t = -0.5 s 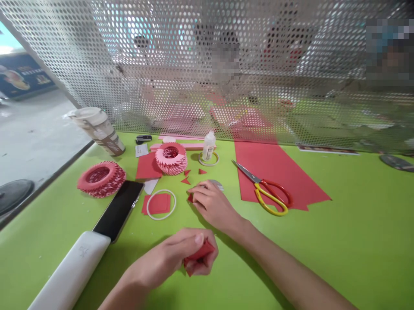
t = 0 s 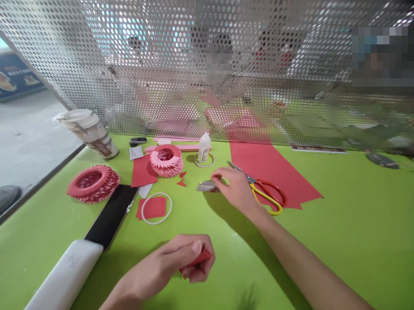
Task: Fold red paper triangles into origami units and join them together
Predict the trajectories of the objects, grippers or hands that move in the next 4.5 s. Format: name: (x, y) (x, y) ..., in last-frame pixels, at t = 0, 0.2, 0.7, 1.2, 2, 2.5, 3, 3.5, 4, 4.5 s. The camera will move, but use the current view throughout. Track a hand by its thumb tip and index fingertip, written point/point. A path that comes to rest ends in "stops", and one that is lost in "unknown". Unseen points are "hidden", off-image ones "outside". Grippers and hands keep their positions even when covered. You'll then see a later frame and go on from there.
red origami strip of joined units: (197, 259) (196, 254) (194, 249) (191, 236) (195, 241) (193, 241) (192, 238) (192, 238) (192, 238) (201, 239)
small folded red paper triangle: (224, 171) (231, 170) (232, 171) (229, 173) stops
left hand: (206, 240)/(201, 275) (205, 236)/(200, 269) (201, 232)/(200, 263) (186, 227)/(192, 251) (193, 240)/(197, 256) (198, 241)/(200, 252) (198, 239)/(199, 249) (198, 239)/(199, 247) (201, 238)/(200, 247) (202, 235)/(196, 261)
right hand: (214, 180)/(210, 181) (234, 170)/(224, 166) (238, 172)/(228, 171) (235, 176)/(230, 178) (208, 234)/(204, 243) (206, 237)/(207, 246) (207, 238)/(206, 248) (209, 235)/(206, 248) (211, 236)/(206, 252) (208, 239)/(204, 256)

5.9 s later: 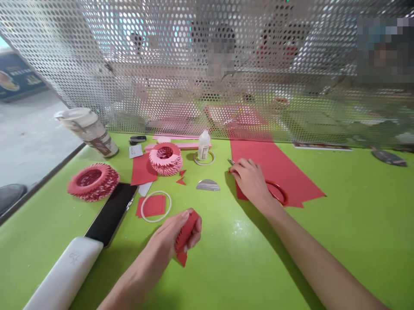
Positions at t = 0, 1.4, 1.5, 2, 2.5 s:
red origami strip of joined units: hidden (178, 240) (180, 241) (187, 253) (188, 253)
small folded red paper triangle: (231, 171) (211, 225) (211, 226) (198, 248) (196, 250)
right hand: (234, 172)/(231, 174) (212, 220)/(207, 227) (210, 223)/(207, 233) (205, 253)/(198, 262) (207, 247)/(200, 262)

